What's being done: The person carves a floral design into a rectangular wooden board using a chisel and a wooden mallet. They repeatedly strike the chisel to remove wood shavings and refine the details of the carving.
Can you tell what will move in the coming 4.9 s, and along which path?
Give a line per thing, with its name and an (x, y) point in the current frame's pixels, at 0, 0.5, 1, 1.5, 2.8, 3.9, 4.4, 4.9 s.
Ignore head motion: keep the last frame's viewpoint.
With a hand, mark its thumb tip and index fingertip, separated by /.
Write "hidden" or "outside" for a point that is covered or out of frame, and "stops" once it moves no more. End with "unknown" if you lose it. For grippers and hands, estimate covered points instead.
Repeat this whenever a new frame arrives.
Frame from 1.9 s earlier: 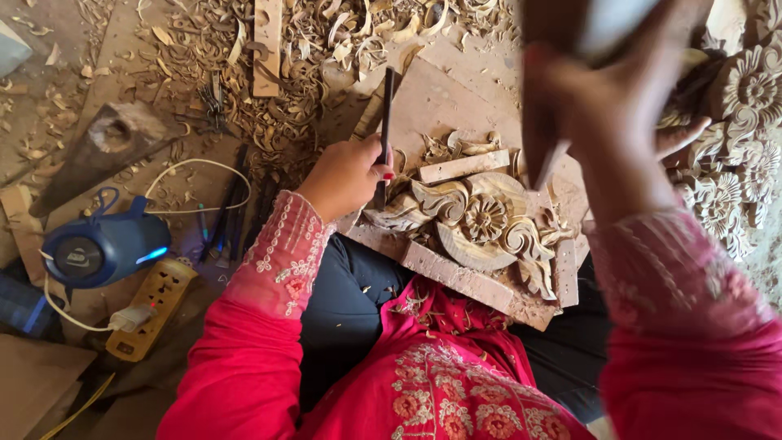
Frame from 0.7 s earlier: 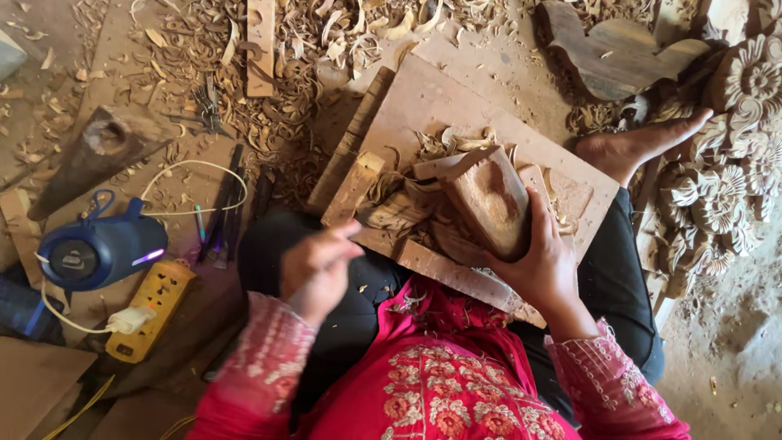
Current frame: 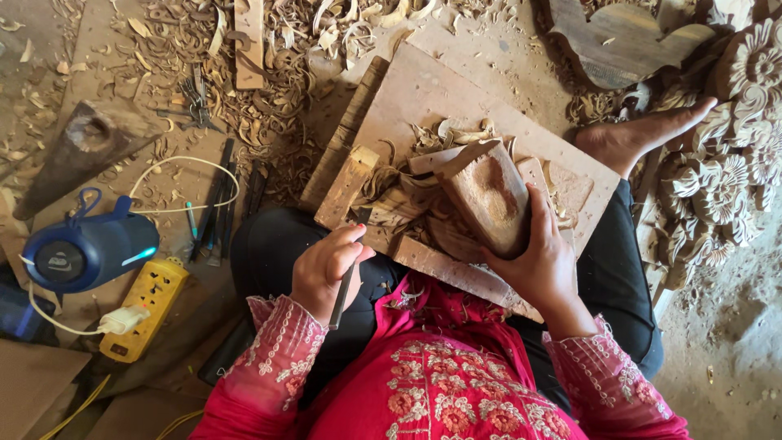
wooden mallet: (484, 199) (487, 205) (362, 237) (356, 216) (532, 287) (566, 273) (561, 281) (539, 285)
dark steel chisel: (348, 269) (346, 266) (270, 239) (191, 211) (321, 253) (240, 230) hidden hidden
left hand: (365, 246)/(353, 248) (367, 241)/(353, 247) (319, 249)/(314, 239) (246, 199)/(244, 197) (359, 247)/(352, 240) (245, 244)/(238, 236) (223, 219)/(224, 217) (211, 318)/(195, 308)
right hand: (483, 250)/(535, 184) (487, 254)/(537, 189) (403, 241)/(374, 243) (421, 243)/(420, 167) (519, 323)/(578, 286) (538, 314)/(602, 281) (530, 322)/(596, 285) (519, 326)/(579, 287)

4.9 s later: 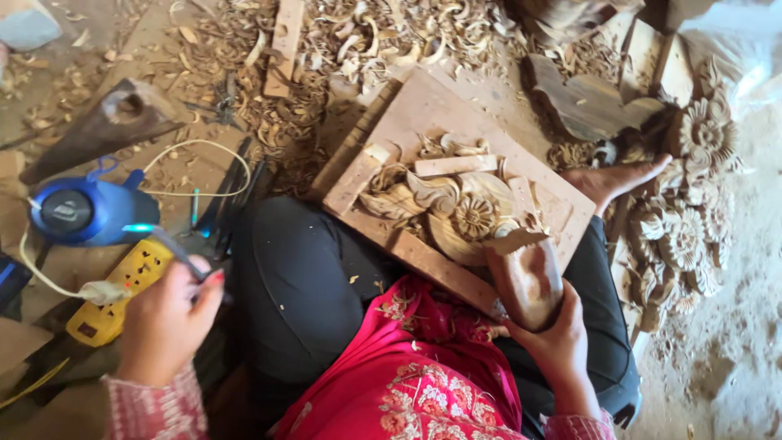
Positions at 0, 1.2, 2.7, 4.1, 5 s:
wooden mallet: (525, 279) (578, 215) (587, 221) (586, 198) (587, 246)
slim steel chisel: (189, 263) (475, 194) (475, 212) (451, 192) (396, 150)
left hand: (220, 279)/(206, 268) (495, 188)/(479, 197) (484, 204)/(472, 207) (471, 181)/(461, 194) (476, 226)/(476, 221)
right hand: (509, 319)/(562, 280) (560, 271)/(610, 214) (557, 268)/(570, 217) (554, 247)/(597, 176) (558, 284)/(613, 231)

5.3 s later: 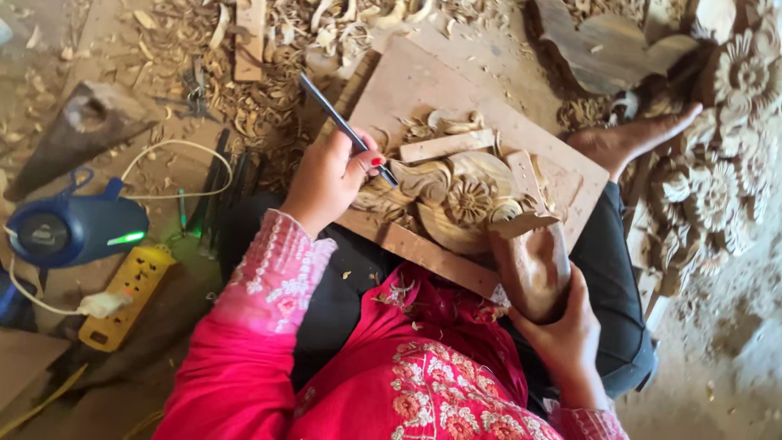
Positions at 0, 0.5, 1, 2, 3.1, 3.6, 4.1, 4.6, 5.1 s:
wooden mallet: (532, 266) (529, 267) (581, 160) (612, 128) (557, 144) (641, 188) (587, 157) (552, 163) (547, 164)
slim steel chisel: (348, 130) (453, 165) (469, 161) (460, 146) (436, 144) (428, 153) (450, 163) (451, 168) hidden
left hand: (378, 154)/(371, 147) (438, 176)/(441, 162) (438, 175)/(442, 170) (429, 171)/(439, 162) (425, 177)/(415, 169) (406, 174)/(406, 163) (417, 180)/(425, 172) (411, 185)/(420, 177) (392, 186)/(389, 181)
right hand: (514, 307)/(576, 261) (509, 311)/(576, 272) (564, 207)/(663, 166) (538, 177)/(633, 121) (517, 195)/(600, 139) (573, 246)/(683, 203) (547, 207)/(648, 171) (545, 204)/(635, 169) (508, 218)/(594, 165)

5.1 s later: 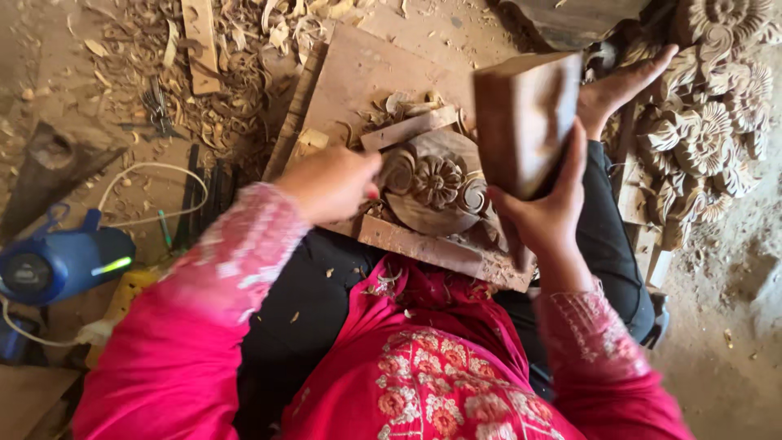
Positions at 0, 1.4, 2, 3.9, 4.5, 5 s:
wooden mallet: (525, 128) (673, 101) (699, 58) (669, 86) (566, 96) (621, 141)
slim steel chisel: hidden (493, 159) (492, 174) (500, 173) (477, 176) (471, 188)
left hand: (369, 178)/(366, 173) (500, 184)/(493, 176) (495, 192)/(493, 184) (514, 188)/(502, 182) (498, 192)/(486, 196) (490, 200)/(480, 194)
right hand: (495, 191)/(575, 121) (618, 145)/(733, 70) (607, 115)/(709, 37) (617, 131)/(682, 39) (585, 163)/(603, 75) (608, 211)/(713, 132)

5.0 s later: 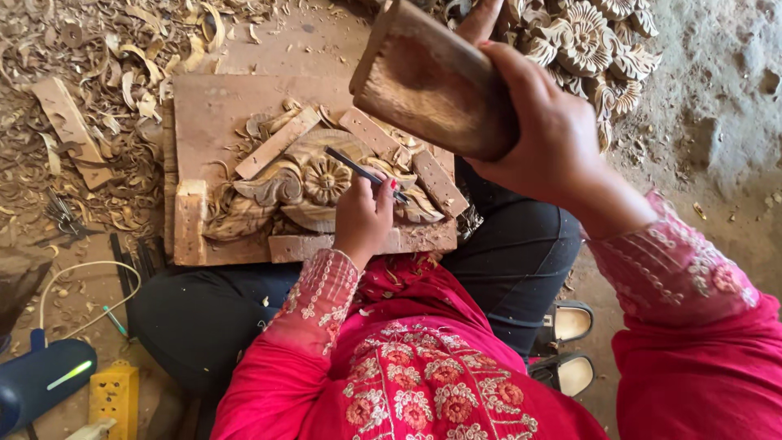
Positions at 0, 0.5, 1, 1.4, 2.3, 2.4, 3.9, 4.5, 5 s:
wooden mallet: (434, 86) (499, 59) (427, 89) (449, 80) (504, 63) (522, 69) (391, 102) (541, 126) hidden
slim steel chisel: (368, 176) (384, 182) (394, 169) (401, 164) (392, 157) (396, 157) (385, 181) (239, 199) hidden
left hand: (389, 179)/(379, 177) (402, 186)/(393, 185) (404, 179)/(400, 170) (411, 181)/(403, 173) (411, 170)/(399, 166) (414, 171)/(402, 168) (409, 182)/(399, 183) (263, 190)/(252, 192) (63, 395)/(68, 394)
right hand: (464, 149)/(492, 47) (467, 126)/outside (479, 109)/(462, 43) (490, 118)/(503, 32) (503, 142)/(585, 22) (514, 149)/(613, 27) (438, 144)/(395, 78) (536, 190)/(584, 116) (562, 193)/(586, 160)

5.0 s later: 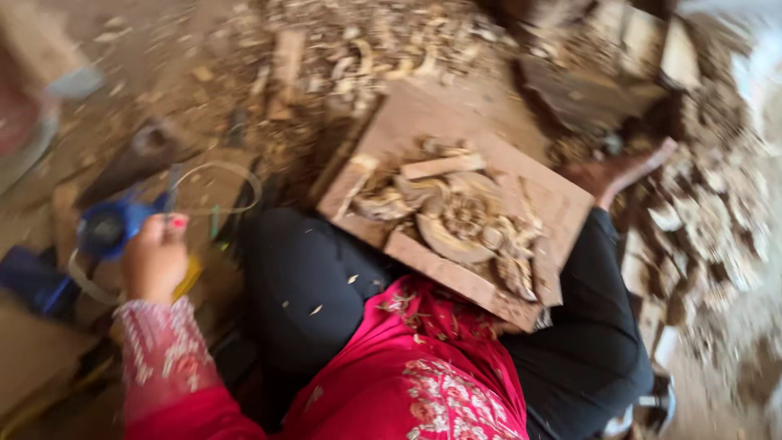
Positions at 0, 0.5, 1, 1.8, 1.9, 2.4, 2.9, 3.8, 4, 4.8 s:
short teal pencil: (214, 222) (214, 222) (339, 247) (523, 283) (521, 293) (504, 274) (520, 265) (507, 230) stops
wooden board with floral carving: (455, 205) (455, 205) (455, 205) (455, 205) (455, 205) (475, 196) (466, 209) (473, 211) stops
left hand: (180, 221)/(180, 222) (269, 217)/(266, 205) (234, 209)/(229, 216) (384, 214)/(373, 198) (378, 175)/(355, 151) (377, 169)/(351, 161) (438, 115)/(415, 87) (450, 116)/(428, 87) stops
right hand: (647, 347)/(682, 335) (613, 182)/(641, 161) (648, 331)/(677, 319) (507, 290)/(519, 275) (512, 295)/(535, 273) (514, 271)/(537, 251) (564, 252)/(540, 241) (521, 200)/(528, 198) stops

